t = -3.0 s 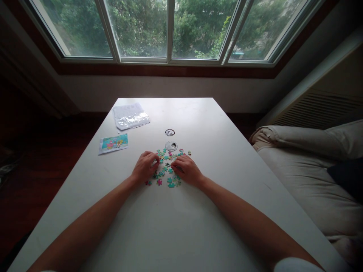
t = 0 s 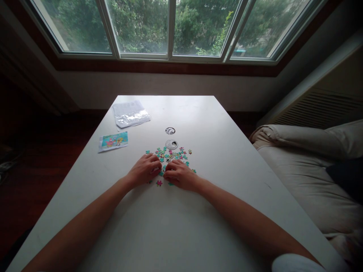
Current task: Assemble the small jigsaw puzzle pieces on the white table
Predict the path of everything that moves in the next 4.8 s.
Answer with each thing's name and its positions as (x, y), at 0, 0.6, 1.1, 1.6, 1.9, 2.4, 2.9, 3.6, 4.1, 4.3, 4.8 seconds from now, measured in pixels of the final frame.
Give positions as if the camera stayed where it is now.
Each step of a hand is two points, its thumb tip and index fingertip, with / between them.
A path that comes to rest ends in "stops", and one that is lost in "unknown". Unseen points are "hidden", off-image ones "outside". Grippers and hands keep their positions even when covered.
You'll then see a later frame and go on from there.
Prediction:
left hand: (159, 169)/(160, 170) (160, 172)/(164, 170) (160, 171)/(163, 169) (160, 171)/(162, 168) (159, 172)/(162, 170) (162, 172)/(163, 170) (162, 174)/(167, 171) (162, 173)/(169, 173) (164, 172)/(167, 172) (167, 177)/(170, 174) (171, 186)/(177, 179)
right hand: (166, 178)/(166, 179) (167, 177)/(167, 178) (168, 174)/(168, 174) (167, 173)/(167, 171) (167, 172)/(167, 172) (176, 161)/(175, 161) (184, 158)/(180, 158) (187, 152)/(185, 146) (191, 151)/(188, 148) (193, 151)/(191, 148) (190, 154)/(190, 151)

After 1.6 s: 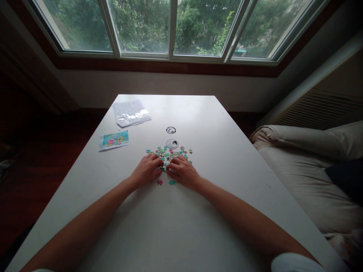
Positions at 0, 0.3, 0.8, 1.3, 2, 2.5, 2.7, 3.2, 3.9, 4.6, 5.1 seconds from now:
yellow and black puzzle piece: (191, 151) (191, 151) hidden hidden hidden hidden hidden (190, 151) (188, 151) (178, 155) (181, 157)
left hand: (161, 170)/(163, 168) (160, 171)/(163, 169) (163, 171)/(164, 169) (163, 173)/(168, 170) (163, 172)/(169, 172) (165, 171)/(168, 171) (168, 176)/(171, 173) (172, 185)/(178, 178) (172, 184)/(178, 172) (166, 170)/(167, 163) (173, 184)/(178, 173)
right hand: (167, 172)/(168, 170) (167, 171)/(168, 171) (177, 161)/(176, 161) (185, 157)/(181, 157) (188, 152)/(186, 145) (192, 150)/(189, 147) (193, 151)/(191, 148) (190, 153)/(190, 151) (188, 153)/(187, 151) (182, 160)/(177, 157) (182, 158)/(180, 157)

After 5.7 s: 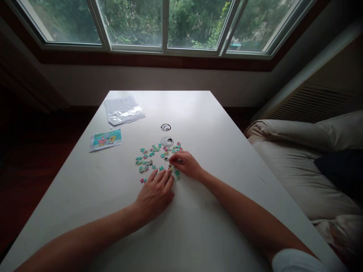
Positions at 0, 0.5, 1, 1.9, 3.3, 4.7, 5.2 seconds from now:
yellow and black puzzle piece: (170, 164) (169, 166) (168, 166) (167, 165) (167, 165) (164, 168) (161, 167)
yellow and green puzzle piece: (181, 167) (181, 167) (181, 167) (181, 167) (181, 163) (174, 166) (169, 165)
left hand: (172, 193)/(175, 178) (172, 192)/(174, 178) (171, 191)/(173, 178) (179, 206)/(185, 192) (168, 184)/(169, 175) (169, 183)/(165, 181) (166, 180)/(163, 178)
right hand: (172, 162)/(170, 163) (169, 164)/(168, 164) (169, 165)/(169, 166) (182, 152)/(179, 152) (184, 166)/(182, 162) (176, 170)/(175, 168) (172, 166)/(172, 167)

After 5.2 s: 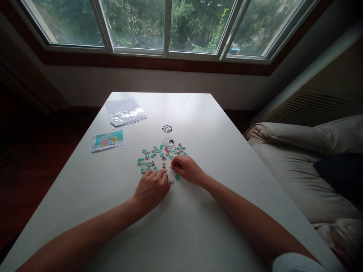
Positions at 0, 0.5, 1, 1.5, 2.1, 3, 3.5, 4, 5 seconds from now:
left hand: (168, 181)/(166, 179) (169, 182)/(166, 180) (170, 183)/(168, 180) (171, 184)/(169, 181) (171, 185)/(169, 182) (171, 186)/(173, 178) (181, 205)/(187, 193) (167, 181)/(167, 173) (161, 179)/(155, 177)
right hand: (174, 168)/(175, 168) (175, 164)/(171, 163) (172, 165)/(170, 165) (172, 163)/(172, 165) (171, 165)/(172, 166) (185, 151)/(184, 152) (184, 152)/(183, 153) (190, 148)/(188, 149) (182, 154)/(179, 151)

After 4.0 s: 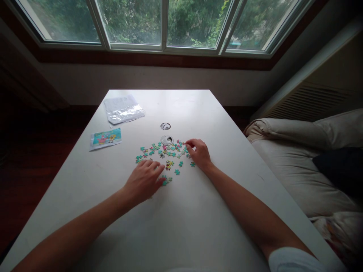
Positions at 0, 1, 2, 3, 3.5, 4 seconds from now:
left hand: (165, 177)/(165, 170) (158, 176)/(152, 175) (161, 176)/(158, 173) (166, 182)/(170, 171) stops
right hand: (187, 145)/(186, 146) (179, 151)/(177, 148) (184, 149)/(180, 149) (187, 151)/(183, 149) (185, 152)/(182, 152) (184, 155)/(184, 155)

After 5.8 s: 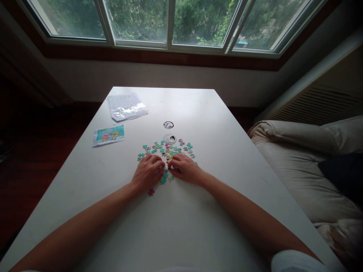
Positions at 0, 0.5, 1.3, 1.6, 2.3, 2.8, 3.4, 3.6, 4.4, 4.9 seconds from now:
right hand: (171, 170)/(170, 170) (171, 171)/(170, 170) (177, 160)/(173, 161) (175, 159)/(171, 161) (176, 159)/(172, 159) (175, 160)/(171, 158) stops

